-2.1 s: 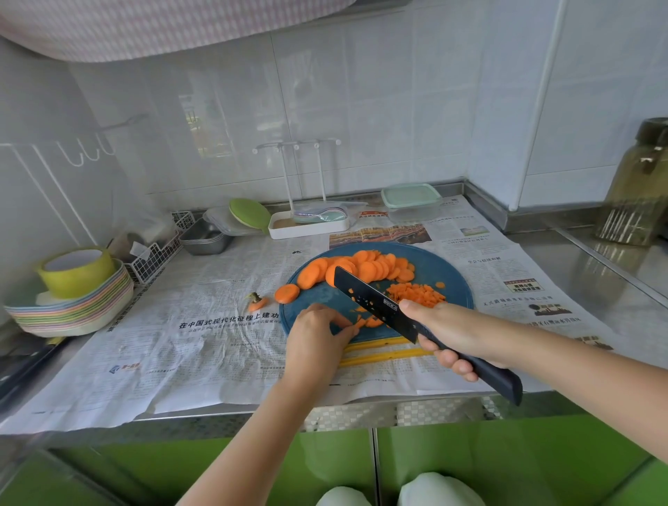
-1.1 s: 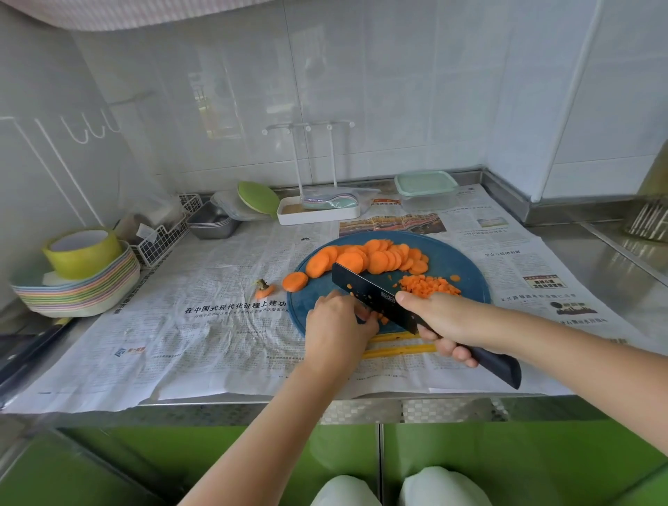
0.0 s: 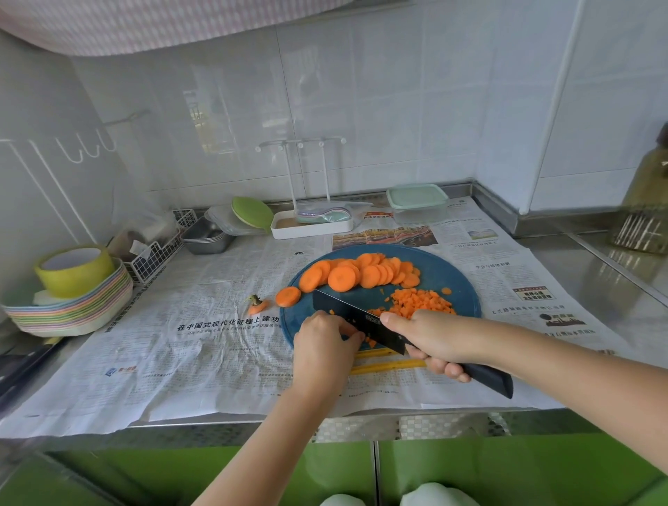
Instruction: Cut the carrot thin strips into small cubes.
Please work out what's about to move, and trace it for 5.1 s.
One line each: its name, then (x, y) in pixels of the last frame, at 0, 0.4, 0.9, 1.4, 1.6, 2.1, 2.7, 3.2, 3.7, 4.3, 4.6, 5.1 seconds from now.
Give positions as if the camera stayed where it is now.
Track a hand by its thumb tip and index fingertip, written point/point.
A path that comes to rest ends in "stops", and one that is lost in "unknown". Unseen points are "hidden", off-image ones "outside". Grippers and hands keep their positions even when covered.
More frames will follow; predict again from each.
black kitchen knife: (405, 342) (424, 326) (437, 319) (496, 316) (508, 335) (502, 301) (416, 275) (398, 252) (405, 251) (408, 250) (416, 250) (422, 252)
stack of round carrot slices: (287, 296) (287, 296) (287, 296) (287, 296) (287, 296) (287, 296) (289, 294) (308, 280) (320, 269) (308, 262) (341, 271) (350, 279)
diced carrot pieces: (420, 303) (420, 303) (420, 303) (436, 290) (432, 298) (440, 282) (429, 294) stops
left hand: (359, 328)/(356, 331) (371, 320)/(365, 318) (403, 311)/(400, 315) (362, 307)/(356, 314) (361, 306)/(354, 315) (363, 310)/(363, 313) (303, 304)/(289, 279) (315, 288)/(312, 262) (325, 282)/(337, 255) (322, 271)/(320, 260) (353, 277)/(346, 256) (361, 284)/(357, 262)
right hand: (379, 316)/(421, 353) (399, 301)/(439, 335) (413, 297)/(453, 332) (461, 291)/(520, 323) (475, 313)/(538, 341) (475, 284)/(530, 309) (400, 252)/(434, 291) (385, 227)/(410, 264) (392, 229)/(414, 265) (397, 227)/(418, 265) (403, 225)/(422, 264) (410, 226)/(429, 267)

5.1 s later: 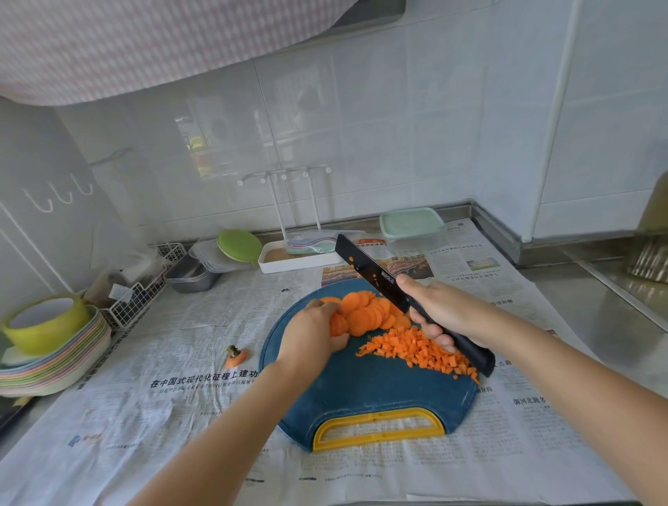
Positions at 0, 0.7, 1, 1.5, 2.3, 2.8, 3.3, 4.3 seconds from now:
black kitchen knife: (409, 302) (406, 395) (375, 400) (370, 399) (381, 399) (388, 396) (387, 396) (393, 389)
stack of round carrot slices: (336, 324) (312, 366) (309, 372) (310, 369) (320, 369) (323, 369) (323, 373) (330, 367)
left hand: (346, 331)/(343, 305) (337, 392)/(307, 338) (322, 396)/(293, 357) (334, 382)/(304, 359) (336, 389)/(310, 367) (347, 383)/(324, 352) (337, 385)/(326, 348) (336, 386)/(330, 367)
right hand: (395, 271)/(417, 318) (381, 359)/(419, 411) (355, 366)/(386, 420) (346, 364)/(377, 419) (354, 363)/(387, 417) (363, 361)/(395, 415) (362, 359)/(393, 413) (369, 353)/(399, 405)

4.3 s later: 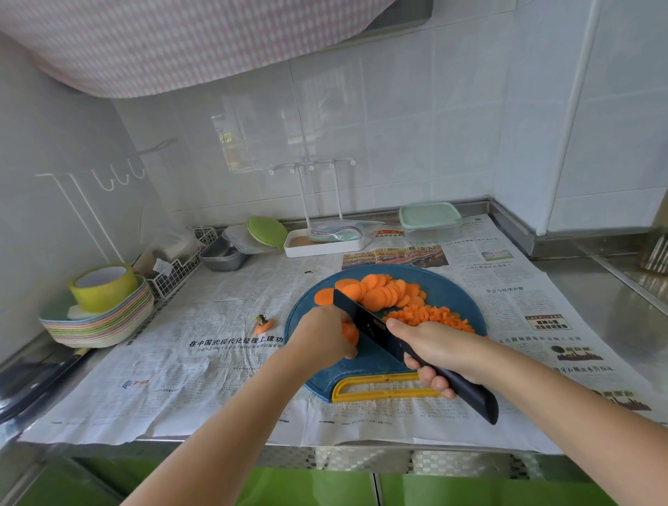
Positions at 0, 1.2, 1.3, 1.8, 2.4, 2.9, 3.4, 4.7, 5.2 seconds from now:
black kitchen knife: (405, 351) (405, 345) (408, 339) (425, 319) (433, 314) (422, 314) (431, 318) (411, 351) (388, 366)
stack of round carrot slices: (349, 333) (342, 338) (342, 338) (373, 346) (373, 352) (373, 352) (377, 346) (343, 338) (337, 338)
left hand: (354, 350)/(348, 334) (354, 351)/(349, 315) (355, 352)/(350, 315) (387, 363)/(381, 323) (348, 335)/(346, 312) (324, 321)/(331, 326) (391, 363)/(385, 316) (354, 351)/(339, 317) (350, 350)/(334, 313)
right hand: (385, 320)/(409, 364) (386, 313)/(411, 361) (389, 308)/(413, 355) (406, 287)/(432, 334) (413, 282)/(440, 332) (404, 281)/(433, 330) (412, 284)/(440, 333) (392, 317)/(418, 365) (369, 334)/(399, 386)

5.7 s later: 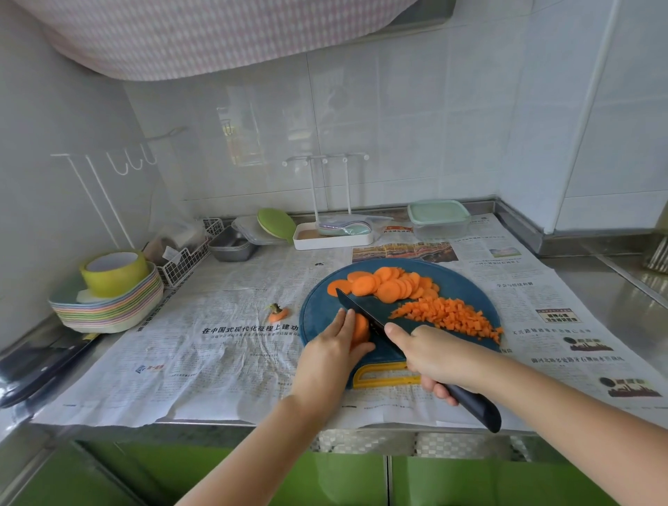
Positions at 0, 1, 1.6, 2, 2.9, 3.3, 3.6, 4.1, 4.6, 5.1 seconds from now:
black kitchen knife: (407, 354) (407, 337) (405, 339) (402, 338) (397, 344) (401, 334) (402, 335) (399, 342) (394, 337) (393, 346)
left hand: (371, 348)/(352, 326) (363, 334)/(359, 322) stops
right hand: (386, 324)/(413, 374) (382, 307)/(413, 353) (377, 313)/(410, 353) (371, 311)/(410, 349) (375, 322)/(406, 361) (378, 304)/(408, 347) (378, 306)/(409, 352) (371, 311)/(408, 350) (364, 310)/(402, 351) (370, 323)/(401, 361)

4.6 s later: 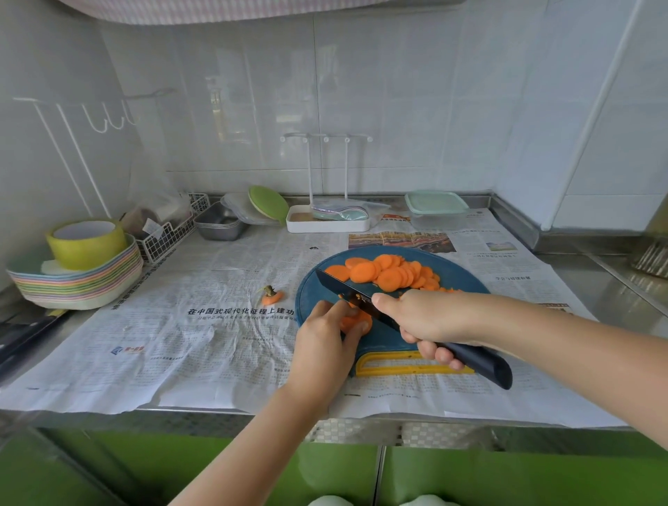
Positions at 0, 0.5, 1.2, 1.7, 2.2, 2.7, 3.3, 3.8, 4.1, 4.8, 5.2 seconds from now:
right hand: (371, 295)/(412, 338) (374, 309)/(406, 349) (378, 287)/(409, 335) (375, 295)/(410, 341) (368, 298)/(408, 343) (364, 300)/(404, 340) (363, 302)/(386, 336) (370, 305)/(398, 349) (381, 296)/(410, 339) (373, 296)/(407, 344) (364, 302)/(399, 350)

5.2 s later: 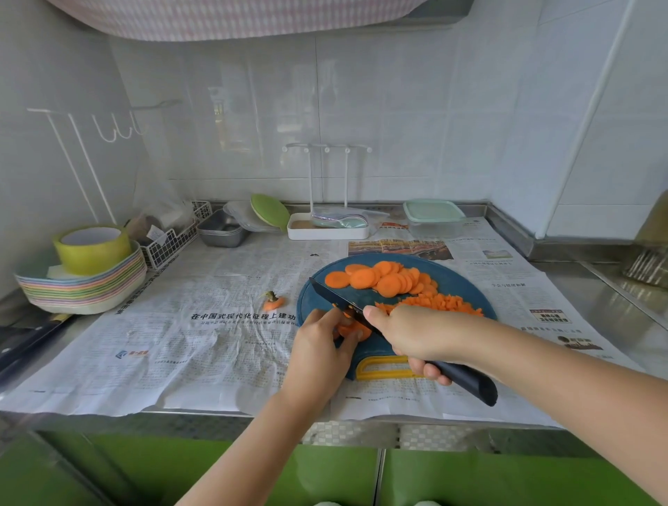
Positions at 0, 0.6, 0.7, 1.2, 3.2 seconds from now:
black kitchen knife: (395, 337) (385, 341) (384, 341) (393, 328) (379, 338)
right hand: (365, 306)/(398, 354) (360, 317)/(396, 361) (362, 317)/(393, 358) (375, 299)/(404, 342) (359, 309)/(377, 354)

